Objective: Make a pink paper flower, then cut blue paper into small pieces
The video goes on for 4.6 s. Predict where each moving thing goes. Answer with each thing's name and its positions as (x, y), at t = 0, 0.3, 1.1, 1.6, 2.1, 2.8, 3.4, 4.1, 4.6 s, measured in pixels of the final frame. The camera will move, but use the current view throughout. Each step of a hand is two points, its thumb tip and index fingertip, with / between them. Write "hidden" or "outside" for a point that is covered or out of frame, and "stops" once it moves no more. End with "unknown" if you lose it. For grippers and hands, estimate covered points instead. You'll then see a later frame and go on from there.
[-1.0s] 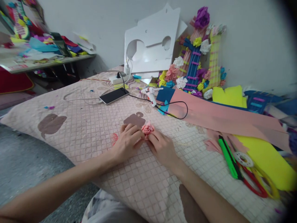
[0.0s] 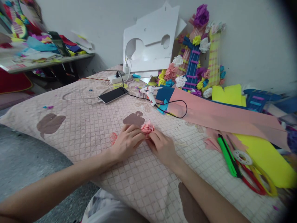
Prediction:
thin wooden skewer: hidden hidden hidden hidden hidden (153, 140) hidden hidden (176, 124)
left hand: (144, 138)/(144, 141) (144, 141)/(147, 140) (145, 138)/(146, 137) (145, 138)/(146, 137) (146, 139)/(145, 138) (144, 138)/(144, 139) (143, 137)/(144, 139) (142, 133)/(142, 135) (140, 131)/(143, 133)
right hand: (148, 139)/(149, 141) (149, 139)/(149, 141) (150, 140)/(147, 139) (151, 140)/(148, 140) (150, 140)/(148, 140) (157, 143)/(156, 143) (190, 140)/(190, 140) (148, 99)/(151, 96) unknown

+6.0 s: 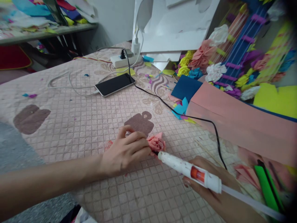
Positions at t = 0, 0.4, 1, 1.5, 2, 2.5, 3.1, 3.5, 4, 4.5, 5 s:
pink paper flower: (156, 144) (157, 144) (160, 144) (161, 147) (162, 143) (164, 142) (159, 143) (163, 144) (161, 141) (160, 143) (159, 145)
white hot glue gun: (192, 172) (194, 174) (209, 178) (216, 177) (220, 170) (223, 165) (205, 117) (167, 86) (165, 90) (166, 85) (164, 84)
left hand: (149, 150)/(152, 152) (149, 150)/(153, 151) (154, 152)/(155, 150) (160, 155)/(160, 146) (160, 151)/(166, 134) (160, 149)/(172, 133) (156, 150)/(167, 132) (162, 152)/(170, 132) (158, 148)/(170, 128) (158, 150)/(169, 129) (159, 153)/(169, 130)
right hand: (186, 177)/(191, 179) (189, 178)/(193, 180) (195, 179)/(196, 177) (199, 177)/(201, 176) (203, 172)/(203, 175) (206, 169)/(206, 180) (196, 125)/(195, 133) (164, 92)/(166, 91) (166, 98)/(170, 91) (164, 92)/(165, 89) (161, 95)/(165, 87)

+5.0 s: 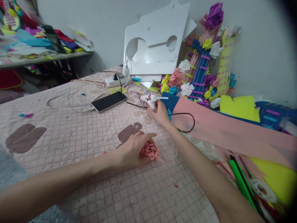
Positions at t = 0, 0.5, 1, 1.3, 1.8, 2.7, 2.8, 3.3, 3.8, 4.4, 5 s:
pink paper flower: (150, 151) (150, 150) (151, 151) (151, 152) (151, 151) (171, 150) (170, 150) (164, 151) (164, 155) (163, 158) (163, 158)
left hand: (150, 158)/(156, 136) (149, 158)/(157, 136) (151, 158)/(159, 134) (151, 159)/(158, 131) (151, 159)/(157, 131) (167, 155)/(181, 127) (167, 154)/(179, 127) (161, 156)/(170, 128) (161, 160)/(172, 133) (163, 165)/(174, 139) (164, 164)/(173, 140)
right hand: (149, 108)/(152, 102) (167, 139)/(165, 142) (162, 142)/(156, 146) (159, 143)/(155, 149) (172, 139)/(173, 142) (220, 148)/(205, 147) (221, 148)/(206, 148) (192, 155)/(191, 163) (183, 159)/(178, 163) (167, 166)/(174, 150) (174, 162)/(176, 150)

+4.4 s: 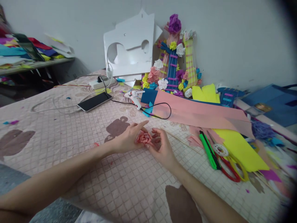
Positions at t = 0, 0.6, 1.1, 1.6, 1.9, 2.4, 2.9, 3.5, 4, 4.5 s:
pink paper flower: (144, 138) (144, 138) (143, 136) (139, 131) (133, 122) (141, 129) (139, 127) (143, 129) (138, 124) (146, 138)
left hand: (144, 144)/(151, 122) (145, 143)/(150, 123) (142, 142)/(149, 121) (138, 134)/(144, 113) (131, 125)/(135, 105) (139, 133)/(143, 111) (137, 132)/(140, 110) (141, 132)/(141, 109) (137, 128)/(136, 108) (145, 143)/(150, 120)
right hand: (148, 145)/(152, 131) (153, 140)/(154, 131) (160, 134)/(160, 130) (165, 137)/(159, 137) (162, 138)/(155, 133) (158, 138)/(155, 124) (166, 131)/(164, 135) (152, 142)/(148, 132) (177, 123)/(174, 127) (163, 134)/(163, 128)

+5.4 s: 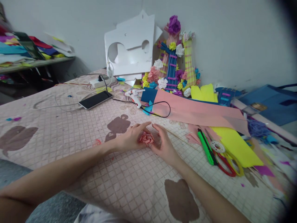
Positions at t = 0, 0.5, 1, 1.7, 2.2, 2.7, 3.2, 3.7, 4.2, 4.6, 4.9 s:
left hand: (147, 145)/(152, 124) (147, 145)/(152, 124) (146, 145)/(152, 124) (147, 146)/(153, 125) (142, 137)/(147, 118) (139, 132)/(137, 132) (140, 149)/(134, 146) (147, 148)/(152, 128) (146, 145)/(152, 128) (148, 144)/(152, 128) (145, 139)/(150, 125)
right hand: (151, 143)/(152, 126) (160, 133)/(159, 125) (150, 144)/(152, 127) (157, 136)/(157, 127) (169, 129)/(165, 127) (165, 130)/(165, 136) (163, 131)/(163, 136) (159, 137)/(157, 134) (158, 137)/(156, 133) (158, 138)/(156, 133) (159, 135)/(157, 133)

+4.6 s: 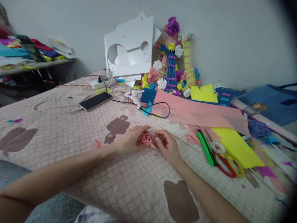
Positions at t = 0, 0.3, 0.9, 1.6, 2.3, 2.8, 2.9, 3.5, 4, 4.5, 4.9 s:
pink paper flower: (146, 139) (145, 135) (145, 134) (144, 134) (145, 135) (143, 130) (143, 131) (144, 131) (146, 136) (146, 137) (148, 139)
left hand: (147, 144)/(151, 128) (144, 140)/(149, 126) (145, 139)/(149, 125) (144, 139)/(148, 125) (143, 139)/(149, 125) (140, 136)/(147, 121) (140, 135)/(146, 120) (143, 135)/(146, 118) (145, 140)/(150, 123) (146, 142)/(150, 125) (147, 146)/(152, 128)
right hand: (157, 139)/(155, 134) (159, 136)/(156, 134) (157, 136)/(155, 140) (157, 137)/(154, 141) (156, 138)/(153, 141) (155, 138)/(152, 141) (155, 138)/(152, 141) (158, 138)/(153, 140) (156, 143)/(155, 142) (155, 145)/(155, 134) (152, 146)/(153, 129)

